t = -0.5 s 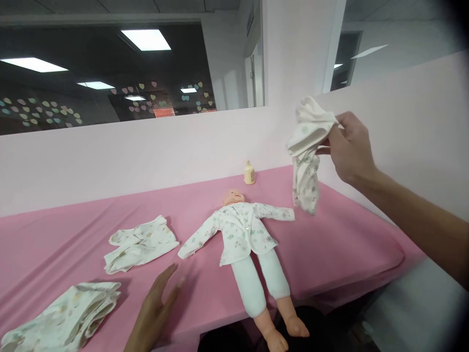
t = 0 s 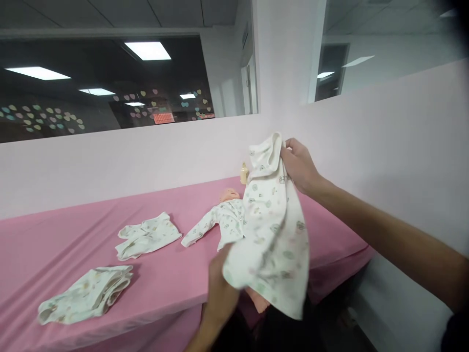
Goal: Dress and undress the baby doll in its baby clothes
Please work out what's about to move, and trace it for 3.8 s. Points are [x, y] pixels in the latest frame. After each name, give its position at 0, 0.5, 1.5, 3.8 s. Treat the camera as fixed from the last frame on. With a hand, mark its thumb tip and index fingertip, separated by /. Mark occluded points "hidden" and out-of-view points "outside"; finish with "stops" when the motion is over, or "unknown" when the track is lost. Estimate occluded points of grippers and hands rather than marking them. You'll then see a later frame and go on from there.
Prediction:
baby doll in a white printed shirt: [233, 225] [233, 225] [238, 229] [231, 208]
white printed baby pants: [271, 230] [216, 238] [313, 225] [312, 223]
right hand: [276, 144]/[282, 155] [259, 219]/[266, 221] [313, 194]/[314, 198] [235, 193]/[235, 195]

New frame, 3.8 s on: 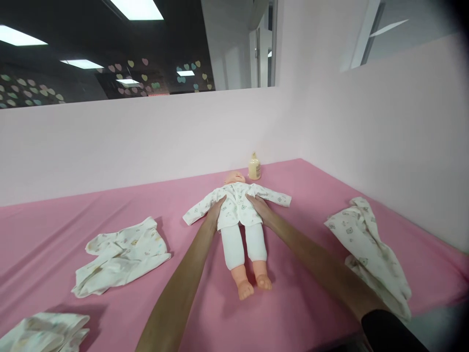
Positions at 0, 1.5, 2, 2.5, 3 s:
baby doll in a white printed shirt: [239, 213] [247, 230] stops
white printed baby pants: [370, 252] [347, 246] [324, 261] [345, 250] [365, 239]
left hand: [229, 196]/[230, 196] [367, 260]/[341, 208] [320, 226]/[302, 208] [311, 255]/[304, 245] [332, 272]/[306, 272]
right hand: [246, 195]/[244, 196] [387, 197]/[359, 174] [348, 254]/[314, 230] [403, 185]/[408, 188] [452, 168]/[468, 173]

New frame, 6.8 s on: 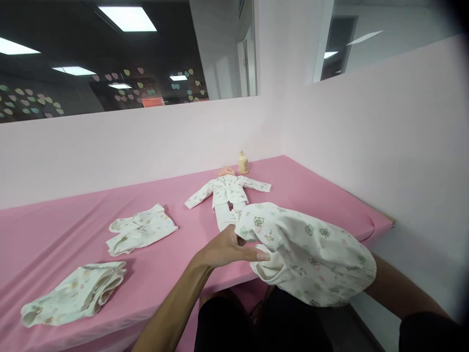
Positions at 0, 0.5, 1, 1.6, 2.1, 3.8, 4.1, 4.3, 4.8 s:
white printed baby pants: [304, 253] [293, 257] [273, 246] [259, 264] [251, 270] [249, 255] [244, 253] [250, 253] [249, 255]
left hand: [258, 260]/[262, 228] [270, 252]/[273, 232] [246, 230]/[254, 223] [240, 249]/[238, 238] [222, 257]/[226, 250] [212, 238]/[219, 230] [209, 239]/[220, 229] [214, 230]/[223, 222] [219, 222]/[231, 217]

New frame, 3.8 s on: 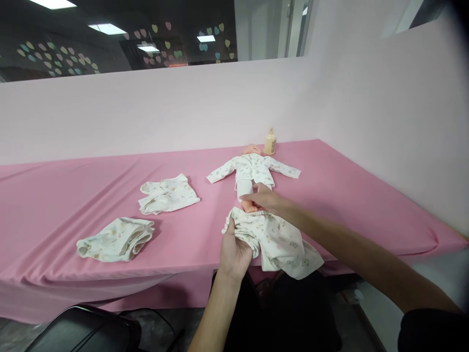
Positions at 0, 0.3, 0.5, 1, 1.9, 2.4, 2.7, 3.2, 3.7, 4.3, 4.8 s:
white printed baby pants: [273, 242] [271, 239] [274, 239] [276, 242] [277, 246] [278, 253] [275, 240] [274, 236] [272, 234] [269, 229] [266, 227]
left hand: [235, 216]/[244, 209] [234, 217]/[245, 208] [239, 209]/[249, 202] [246, 201]/[259, 198] [250, 202]/[258, 201] [252, 203]/[259, 206] [252, 204]/[256, 208] [253, 211]/[249, 208] [242, 212]/[237, 206] [234, 212]/[228, 205] [246, 226]/[237, 219]
right hand: [243, 198]/[248, 196] [243, 199]/[251, 191] [241, 201]/[252, 188] [246, 222]/[248, 209] [253, 226]/[251, 215] [256, 216]/[252, 214] [255, 215]/[253, 212] [252, 207]/[251, 204] [249, 207]/[244, 194] [247, 199]/[251, 195] [249, 191]/[250, 191]

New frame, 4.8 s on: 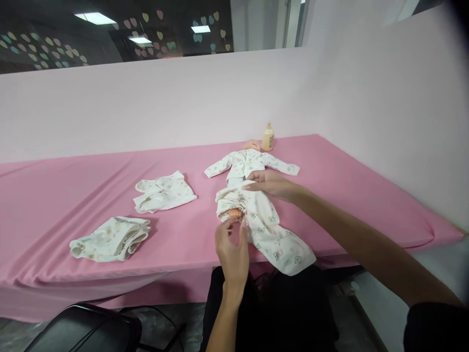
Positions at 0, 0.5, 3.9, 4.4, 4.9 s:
white printed baby pants: [264, 225] [235, 218] [245, 220] [238, 220] [247, 227]
left hand: [244, 223]/[234, 216] [219, 212]/[220, 215] [215, 225]/[215, 217] [203, 233]/[210, 220] [251, 236]/[250, 226]
right hand: [246, 188]/[247, 188] [246, 188]/[260, 191] unknown

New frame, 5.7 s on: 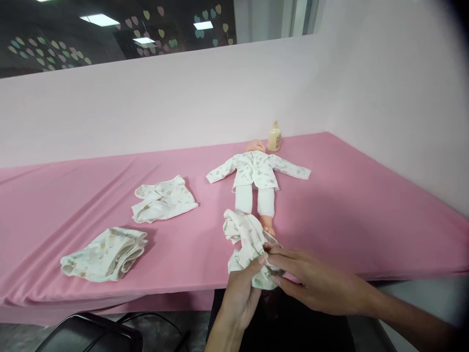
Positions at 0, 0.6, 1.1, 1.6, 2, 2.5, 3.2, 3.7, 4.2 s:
white printed baby pants: [251, 247] [252, 248] [257, 240] [259, 233] [260, 232] [255, 227] [252, 223] stops
left hand: [264, 253]/[261, 238] [253, 242]/[253, 233] [252, 232]/[255, 222] [260, 218]/[260, 209] [263, 221]/[265, 211] [265, 219]/[259, 208] [267, 216]/[259, 204] [270, 217]/[257, 203] [272, 221]/[263, 211]
right hand: [279, 283]/[264, 276] [274, 220]/[272, 223] [261, 217]/[261, 222] [263, 211]/[265, 205] [266, 213]/[271, 203] [271, 217]/[266, 225] [271, 245]/[270, 231] [269, 236]/[269, 232] [274, 225]/[276, 227]

